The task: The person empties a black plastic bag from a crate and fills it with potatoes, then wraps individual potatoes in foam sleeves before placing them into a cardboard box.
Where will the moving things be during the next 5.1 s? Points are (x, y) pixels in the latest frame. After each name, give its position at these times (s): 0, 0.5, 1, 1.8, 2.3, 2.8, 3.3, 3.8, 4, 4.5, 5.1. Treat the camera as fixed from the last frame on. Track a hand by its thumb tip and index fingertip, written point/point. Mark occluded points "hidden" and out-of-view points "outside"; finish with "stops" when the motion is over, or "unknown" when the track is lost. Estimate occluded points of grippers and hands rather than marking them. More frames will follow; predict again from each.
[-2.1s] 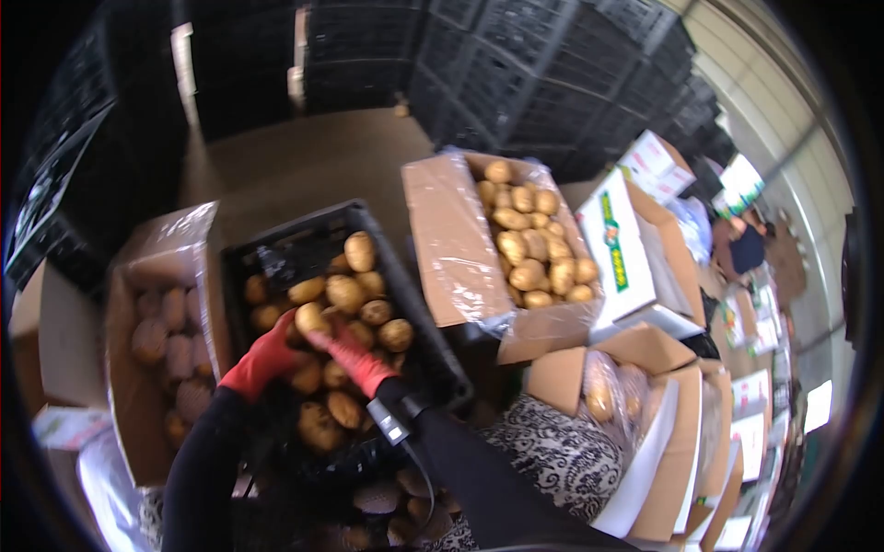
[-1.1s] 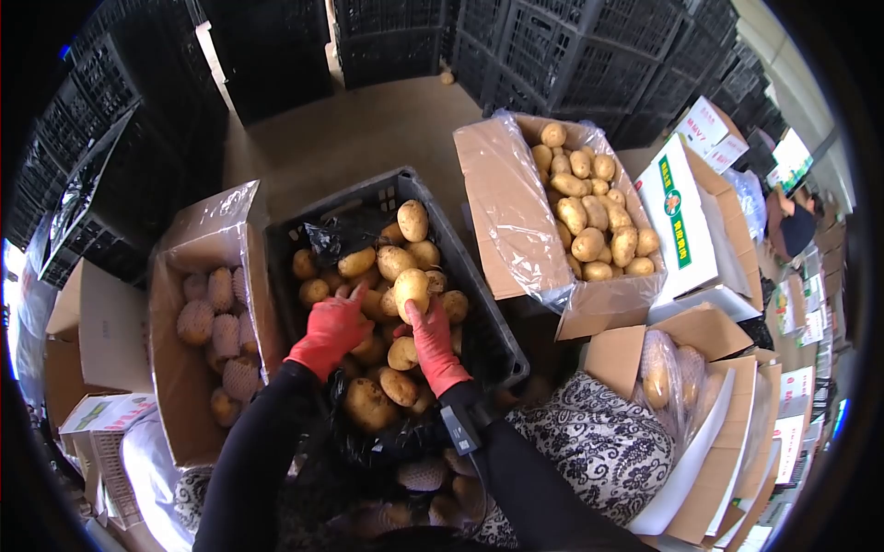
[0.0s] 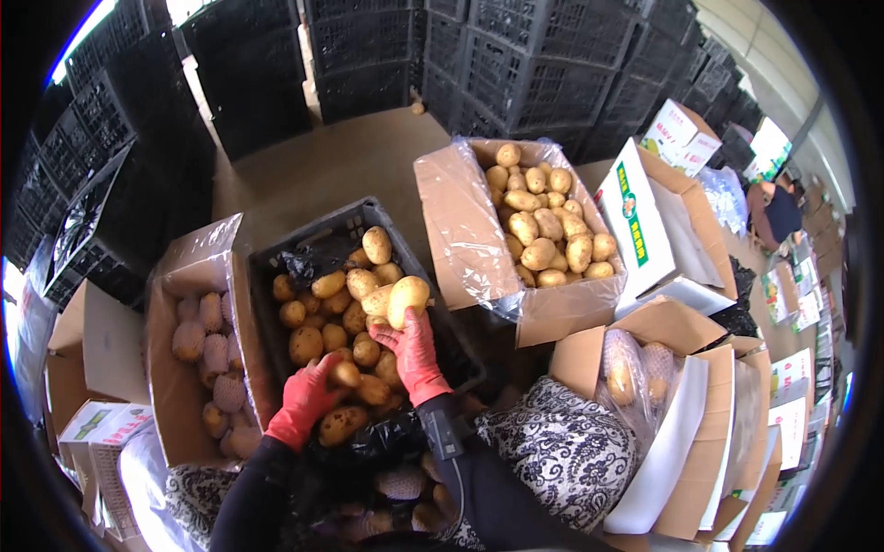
pale yellow potato: (407, 299) (528, 171) (495, 172) (495, 172) hidden hidden hidden hidden hidden hidden hidden
yellow potato: (380, 326) (564, 175) (569, 182) hidden hidden hidden hidden hidden hidden hidden hidden
yellow potato: (344, 373) (345, 366) (454, 238) hidden hidden hidden hidden hidden hidden hidden hidden
yellow potato: hidden (383, 359) (383, 359) (383, 359) (382, 385) (813, 329) hidden hidden hidden hidden hidden
brownish oval potato: hidden hidden hidden (362, 375) (302, 394) (284, 386) (266, 376) (296, 395) (318, 379) (305, 346) (305, 346)
oval yellow potato: hidden hidden hidden hidden hidden hidden (360, 342) (362, 313) (337, 299) (508, 186) hidden
round potato with a root: (396, 300) (396, 300) (396, 300) (396, 300) (396, 300) (396, 300) (396, 300) (385, 293) (370, 267) (534, 153) hidden
left hand: (349, 390)/(337, 359) (356, 387)/(339, 361) (462, 258)/(447, 234) (366, 368)/(354, 352) (301, 391)/(307, 375) (281, 395)/(289, 390) (225, 368)/(242, 360) (237, 373)/(250, 359) (271, 373)/(276, 348) (383, 330)/(391, 303) (323, 473)/(341, 451)
right hand: (408, 307)/(401, 298) (525, 179)/(545, 170) (481, 251)/(448, 249) (431, 320)/(427, 310) (373, 370)/(379, 368) (802, 318)/(789, 297) (418, 335)/(418, 309) (366, 331)/(378, 300) (362, 269)/(356, 276) (548, 155)/(514, 161) (347, 332)/(355, 315)

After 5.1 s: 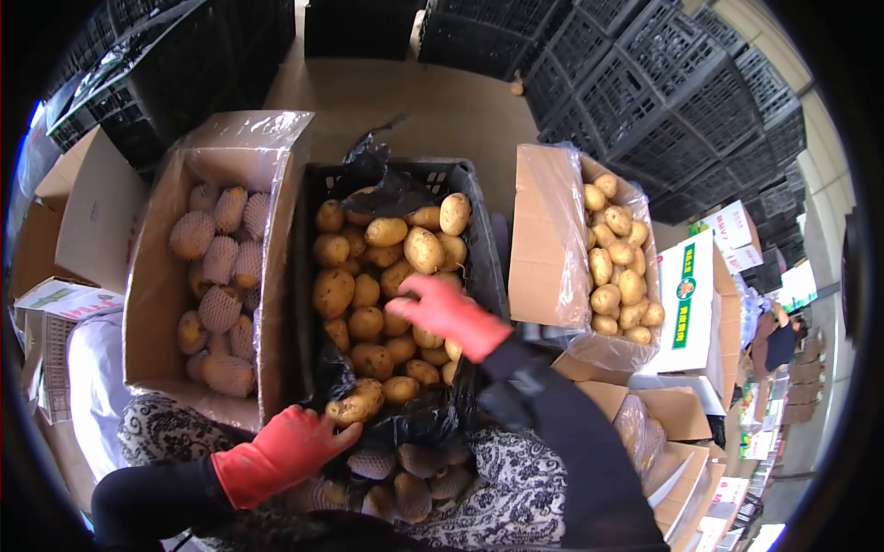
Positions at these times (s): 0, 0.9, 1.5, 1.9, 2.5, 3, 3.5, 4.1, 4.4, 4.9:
yellow potato: (399, 277) (511, 223) (643, 256) hidden hidden hidden hidden hidden hidden hidden
yellow potato: hidden hidden hidden hidden hidden (388, 370) (417, 363) hidden hidden hidden
small oval potato: (387, 232) (387, 232) (387, 232) (387, 232) (387, 232) (387, 232) (387, 232) (387, 232) (380, 233) (535, 195)
left hand: (321, 453)/(350, 433) (324, 412)/(326, 409) (319, 417)/(319, 408) (271, 443)/(286, 428) (279, 436)/(288, 427) (280, 429)/(292, 419) (295, 417)/(295, 413) (286, 434)/(296, 419) (286, 435)/(298, 419) (288, 440)/(298, 426)
right hand: (402, 302)/(413, 283) (514, 222)/(519, 213) (633, 252)/(649, 241) (429, 340)/(408, 316) (354, 372)/(361, 360) (353, 363)/(364, 346) (383, 348)/(387, 320) (508, 200)/(512, 175) (370, 248)/(369, 219) (343, 253)/(330, 221)

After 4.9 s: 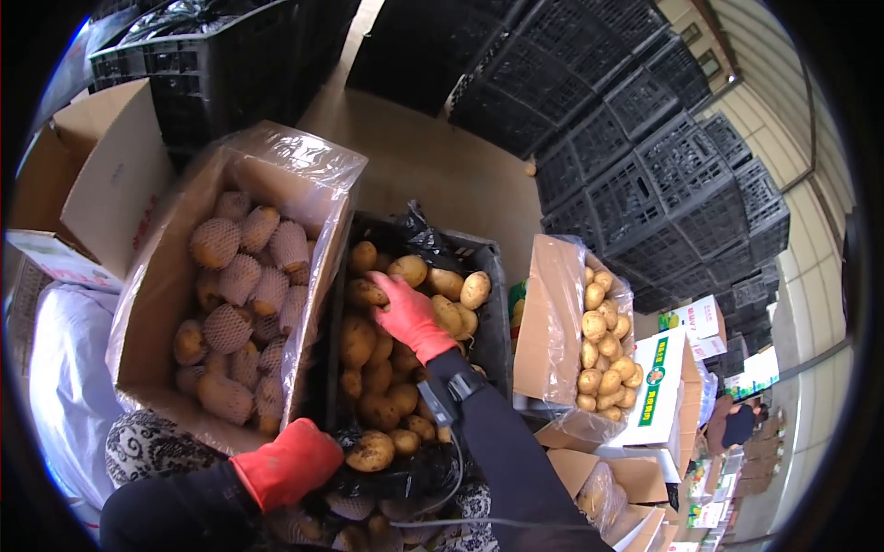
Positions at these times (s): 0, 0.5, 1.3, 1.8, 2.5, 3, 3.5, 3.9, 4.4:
small oval potato: (550, 287) (647, 280) hidden hidden hidden hidden hidden hidden hidden
oblong yellow potato: hidden hidden (385, 265) (510, 293) (650, 325) (628, 327) hidden hidden hidden
yellow potato: (363, 255) (363, 255) (363, 255) (366, 259) (675, 318) (657, 328) (640, 338) stops
smooth yellow potato: hidden hidden hidden hidden (351, 312) (431, 340) (510, 379) (457, 425) (474, 405)
oval yellow potato: hidden hidden hidden hidden hidden hidden hidden (397, 371) (477, 371)
golden potato: hidden hidden hidden hidden hidden hidden hidden (386, 320) (353, 314)
left hand: (300, 480)/(312, 467) (308, 475)/(309, 470) (334, 456)/(337, 441) (343, 449)/(350, 436) (375, 339)/(375, 332) (432, 324)/(430, 314) (383, 352)/(380, 336) (394, 387)/(396, 351) (342, 351)/(344, 338)
right hand: (376, 308)/(371, 275) (643, 289)/(662, 273) (380, 311)/(365, 289) (356, 274)/(367, 249) (666, 312)/(679, 309) (621, 338)/(631, 316) (524, 356)/(495, 359) (457, 396)/(434, 377) (489, 374)/(464, 362)

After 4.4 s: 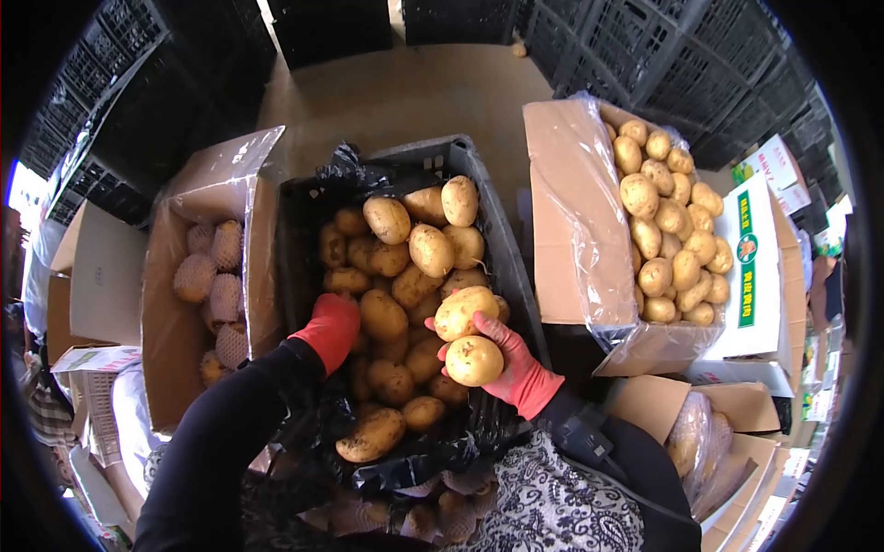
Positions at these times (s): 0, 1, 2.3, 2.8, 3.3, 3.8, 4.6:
smooth yellow potato: (474, 360) (489, 374) hidden hidden hidden hidden hidden
oval yellow potato: (467, 312) (489, 314) hidden hidden hidden hidden hidden
golden potato: (345, 283) (447, 332) hidden hidden hidden hidden hidden
long dirt-speckled potato: (370, 433) (370, 433) (370, 433) (377, 430) (367, 396) (367, 396) hidden
black plastic bag: (414, 462) (414, 462) (414, 462) (436, 454) (445, 443) (382, 482) (381, 483)
white woven sack: (138, 433) (138, 433) (138, 433) (138, 433) (138, 433) (138, 433) (164, 482)
left hand: (345, 326)/(344, 311) (403, 251)/(402, 239) (417, 413)/(415, 391) (366, 456)/(373, 409) (392, 482)/(402, 459) (361, 529)/(370, 506) (211, 473)/(211, 466)
right hand: (482, 313)/(452, 304) (537, 298)/(457, 303) (477, 326)/(468, 306) (474, 418)/(478, 403) (456, 366)/(433, 354) (429, 385)/(417, 346) (397, 425)/(400, 406)

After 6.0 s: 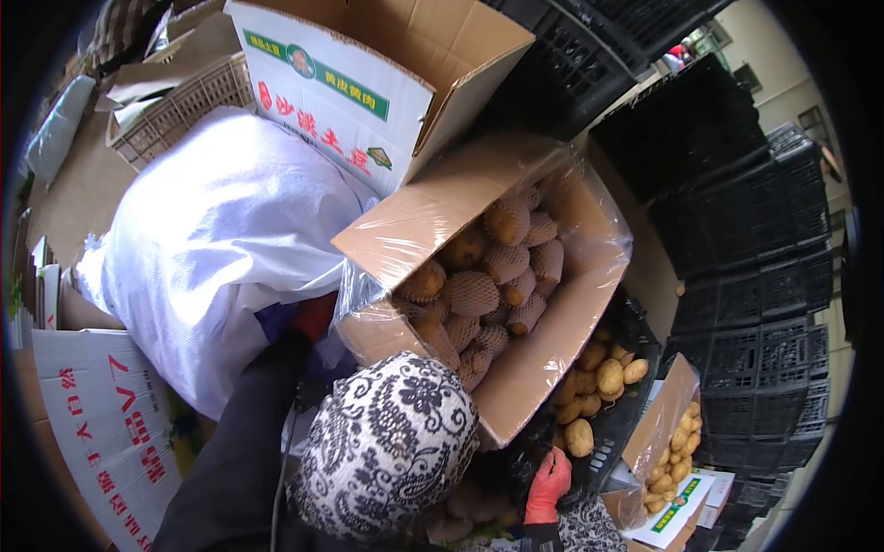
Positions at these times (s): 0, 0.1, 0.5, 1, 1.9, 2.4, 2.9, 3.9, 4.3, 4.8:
black plastic bag: (525, 462) (526, 464) (535, 464) (527, 486) (525, 478) stops
bunch of lilac foam sleeves: hidden (319, 350) (295, 332) (507, 296) (569, 382) stops
lilac foam net sleeve: hidden hidden hidden hidden (534, 449) (534, 449) (534, 449) (534, 449) (567, 453) (551, 417)
left hand: (341, 295)/(340, 277) (335, 297)/(326, 274) (282, 377)/(279, 329) (573, 470)/(596, 396) unknown

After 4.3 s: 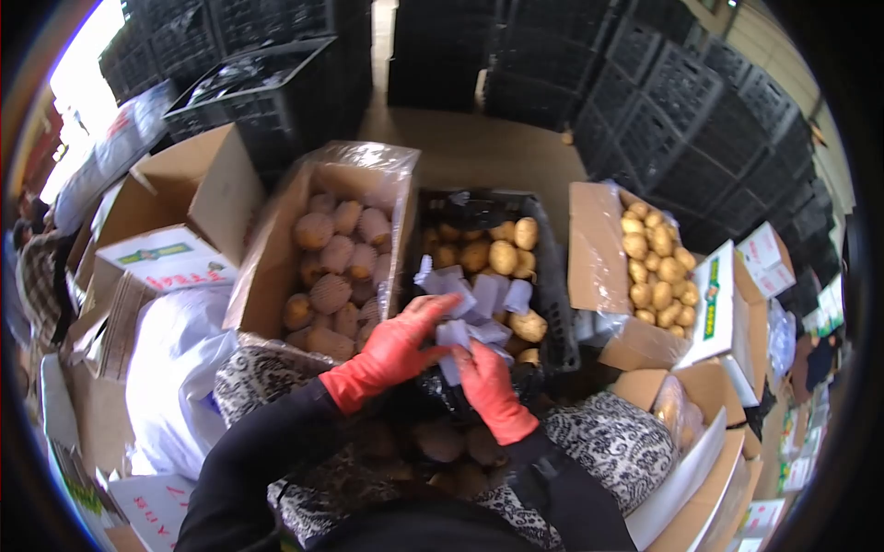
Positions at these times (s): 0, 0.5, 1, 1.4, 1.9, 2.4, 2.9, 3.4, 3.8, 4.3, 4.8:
long dirt-speckled potato: hidden hidden hidden hidden (450, 331) (454, 333) (448, 324) (422, 335) (331, 258) (301, 267) (301, 267)
large speckled potato: (526, 326) (520, 321) (488, 311) (434, 340) (360, 296) stops
lilac foam net sleeve: (453, 345) (432, 328) (438, 306) (443, 370) (362, 301) (361, 292) stops
lilac foam net sleeve: hidden hidden hidden (488, 346) (458, 356) (401, 292) (425, 307) (437, 359) (338, 246) (301, 267) (301, 267)
lilac foam net sleeve: hidden hidden hidden hidden hidden hidden hidden hidden hidden (475, 297) (505, 305)
left hand: (451, 350)/(454, 319) (418, 320)/(413, 307) (461, 345)/(445, 297) (396, 344)/(432, 339) (369, 316)/(369, 283) (401, 309)/(403, 297) (456, 355)/(438, 299) (377, 337)/(426, 330) (335, 286)/(326, 236) (419, 314)/(432, 286) (428, 380)/(420, 373)
right hand: (455, 349)/(454, 344) (518, 321)/(529, 306) (501, 289)/(496, 292) (455, 322)/(433, 319) (470, 350)/(470, 329) (447, 340)/(461, 317) (466, 321)/(469, 307) (473, 307)/(446, 304) (440, 289)/(440, 285) (463, 305)/(481, 308) (510, 315)/(518, 309)

